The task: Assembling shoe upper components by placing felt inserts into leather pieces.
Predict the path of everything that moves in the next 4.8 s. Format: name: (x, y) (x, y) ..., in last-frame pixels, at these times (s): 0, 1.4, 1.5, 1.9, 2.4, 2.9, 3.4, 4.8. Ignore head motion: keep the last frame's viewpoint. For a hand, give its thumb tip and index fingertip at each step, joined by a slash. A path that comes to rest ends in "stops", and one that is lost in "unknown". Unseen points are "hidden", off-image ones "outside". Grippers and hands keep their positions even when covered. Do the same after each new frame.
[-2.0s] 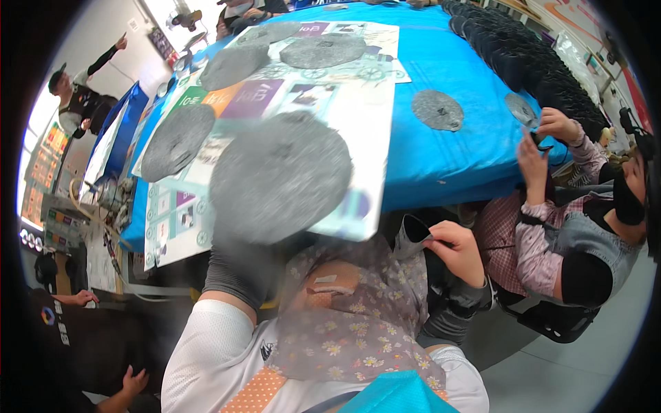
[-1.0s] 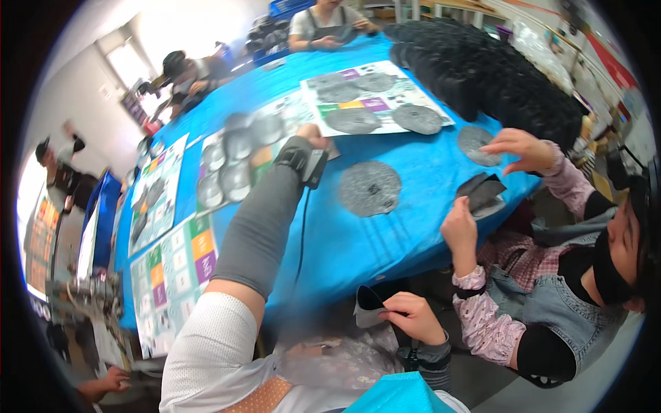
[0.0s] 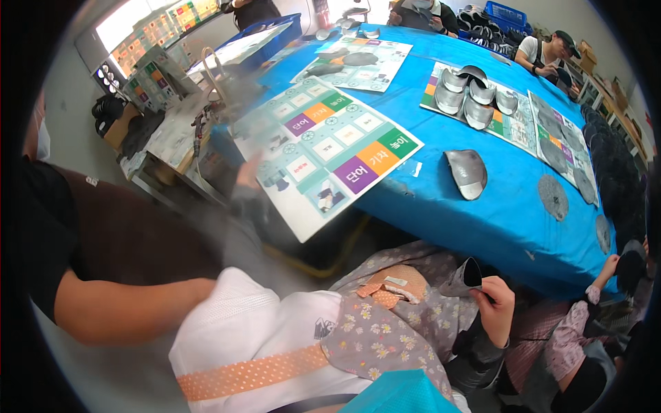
empty printed board: (325, 150) (335, 143) (330, 142) (349, 160) (204, 21) hidden hidden hidden
gray felt insert: (462, 278) (443, 268) (443, 267) (443, 266) (443, 265) (467, 222) (512, 227) (482, 214)
left hand: (256, 155)/(256, 151) (274, 186)/(273, 168) (259, 167)/(264, 148) (271, 153)/(273, 125) (217, 22)/(211, 23) (448, 238)/(460, 190) (453, 248)/(461, 219) (433, 211)/(435, 212)
right hand: (473, 290)/(478, 282) (457, 279)/(460, 273) (458, 279)/(458, 270) (456, 277)/(457, 269) (457, 278)/(460, 269) (467, 240)/(467, 237) (519, 244)/(518, 232) (498, 229)/(492, 222)

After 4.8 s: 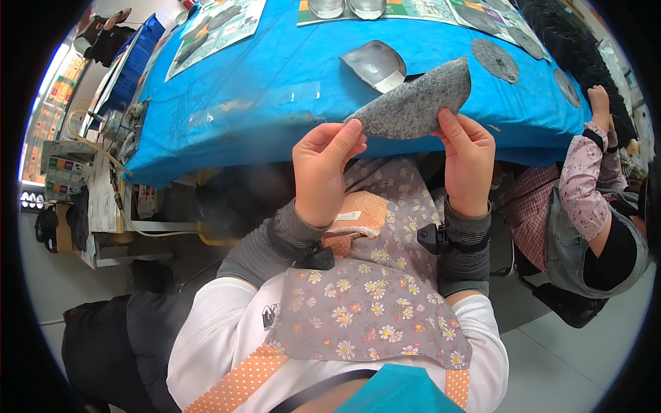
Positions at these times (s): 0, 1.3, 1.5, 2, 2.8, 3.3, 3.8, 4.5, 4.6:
gray felt insert: (415, 103) (450, 102) (456, 118) (489, 127) (486, 128) (484, 132) (478, 132) (459, 118) (459, 118)
black leather shoe piece: (375, 65) (369, 72) (357, 102) (432, 144) (430, 140) (431, 144) (428, 145) (416, 138) (416, 135)
left hand: (350, 124)/(354, 124) (344, 70)/(375, 52) (388, 149)/(353, 54) (420, 200)/(428, 84) (417, 190)/(424, 84) unknown
right hand: (445, 114)/(434, 108) (438, 85)/(431, 79) (459, 107)/(458, 114) (468, 128)/(468, 122) (466, 132)/(464, 122) (461, 132)/(460, 124) (458, 132)/(455, 124) (444, 127)/(444, 119) (444, 126)/(443, 117)

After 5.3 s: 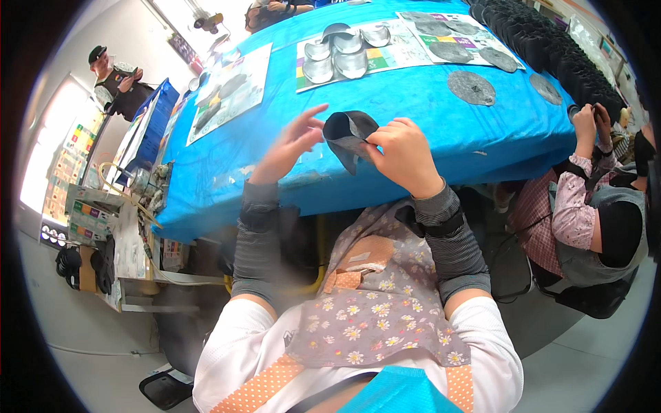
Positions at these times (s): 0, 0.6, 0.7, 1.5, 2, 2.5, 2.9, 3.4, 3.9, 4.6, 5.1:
gray felt insert: (349, 151) (348, 150) (351, 148) (435, 144) (415, 152) (413, 161) (409, 161) (361, 177) (346, 186) (380, 198) (369, 193)
black leather shoe piece: (349, 126) (359, 127) (363, 124) (450, 107) (429, 114) (421, 122) (420, 124) (367, 138) (344, 164) (377, 220) (371, 210)
left hand: (331, 139)/(332, 106) (342, 116)/(340, 116) (344, 112)/(343, 111) (391, 152)/(381, 141) (381, 160)/(371, 155) (375, 168)/(365, 167) (377, 168)/(355, 166) (340, 152)/(339, 127) (310, 177)/(319, 152) (339, 196)/(348, 189) (337, 191)/(347, 180)
right hand: (368, 143)/(376, 146) (369, 150)/(378, 154) (369, 147)/(376, 149) (461, 126)/(450, 106) (455, 134)/(439, 112) (454, 137)/(433, 117) (450, 140)/(431, 120) (402, 153)/(386, 147) (434, 151)/(432, 149) (417, 179)/(413, 174) (406, 191)/(397, 186)

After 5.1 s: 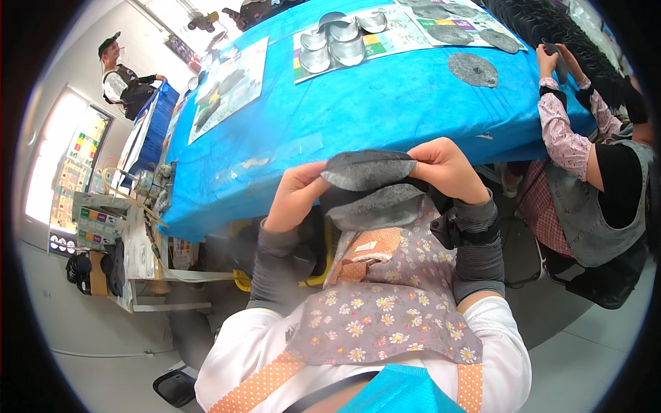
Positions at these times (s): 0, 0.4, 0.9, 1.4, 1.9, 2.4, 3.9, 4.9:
gray felt insert: (369, 176) (370, 172) (371, 182) (376, 207) (374, 193) (359, 145) (364, 192) hidden
black leather shoe piece: (372, 193) (379, 192) (379, 200) (384, 211) (366, 178) (361, 171) (376, 217) (381, 216)
left hand: (336, 175)/(345, 164) (345, 179)/(353, 164) (356, 182)/(354, 173) (357, 191)/(362, 181) (350, 170)/(359, 167) (342, 162)/(309, 126) (357, 188)/(362, 172) (351, 186)/(357, 178)
right hand: (407, 171)/(397, 166) (396, 165)/(387, 156) (393, 175)/(384, 166) (389, 183)/(383, 176) (413, 122)/(402, 116) (383, 157)/(380, 145) (391, 181)/(378, 171) (390, 175)/(393, 172)

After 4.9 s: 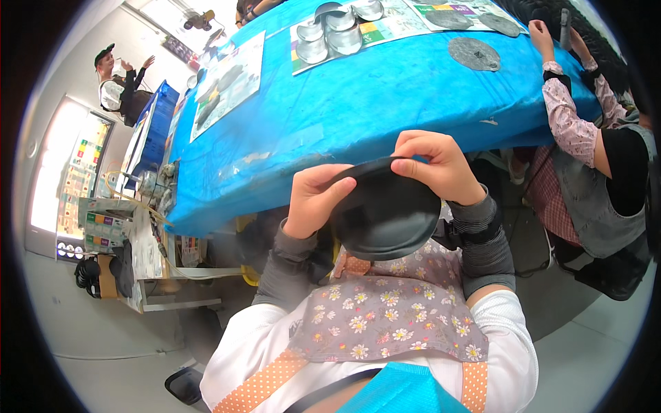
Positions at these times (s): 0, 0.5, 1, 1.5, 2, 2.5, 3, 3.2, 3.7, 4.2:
black leather shoe piece: (385, 209) (389, 184) (372, 187) (382, 189) (386, 180) (379, 186) (384, 179) (382, 175) (384, 157) (366, 130)
left hand: (354, 178)/(360, 170) (341, 169)/(337, 196) (368, 162)/(349, 141) (342, 163)/(343, 162) (363, 172)/(358, 148) (357, 167)/(335, 122) (331, 148)/(350, 152) (341, 157)/(355, 191) (343, 143)/(379, 169) (375, 158)/(389, 164)
right hand: (393, 166)/(396, 163) (408, 146)/(419, 172) (388, 176)/(401, 175) (405, 172)/(431, 178) (412, 155)/(428, 171) (403, 168)/(414, 178) (419, 159)/(437, 170) (414, 162)/(435, 163) (415, 158)/(437, 159) (402, 152)/(410, 159)

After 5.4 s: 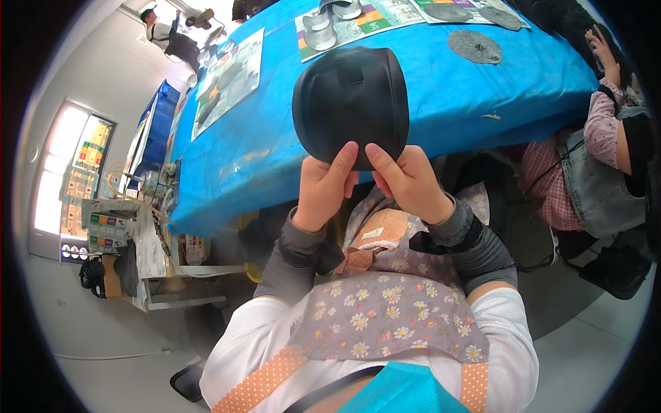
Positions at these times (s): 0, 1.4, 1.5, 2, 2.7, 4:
black leather shoe piece: (351, 107) (374, 166) (373, 167) (397, 174) hidden hidden
left hand: (350, 144)/(359, 167) (361, 193)/(371, 190) (361, 209)/(377, 201) (368, 183)/(368, 206) (287, 243)/(300, 241) (283, 77)/(275, 75)
right hand: (368, 148)/(377, 177) (392, 127)/(381, 120) (403, 121)/(391, 121) (412, 144)/(403, 139) (394, 137)/(385, 149) (402, 159)/(398, 163)

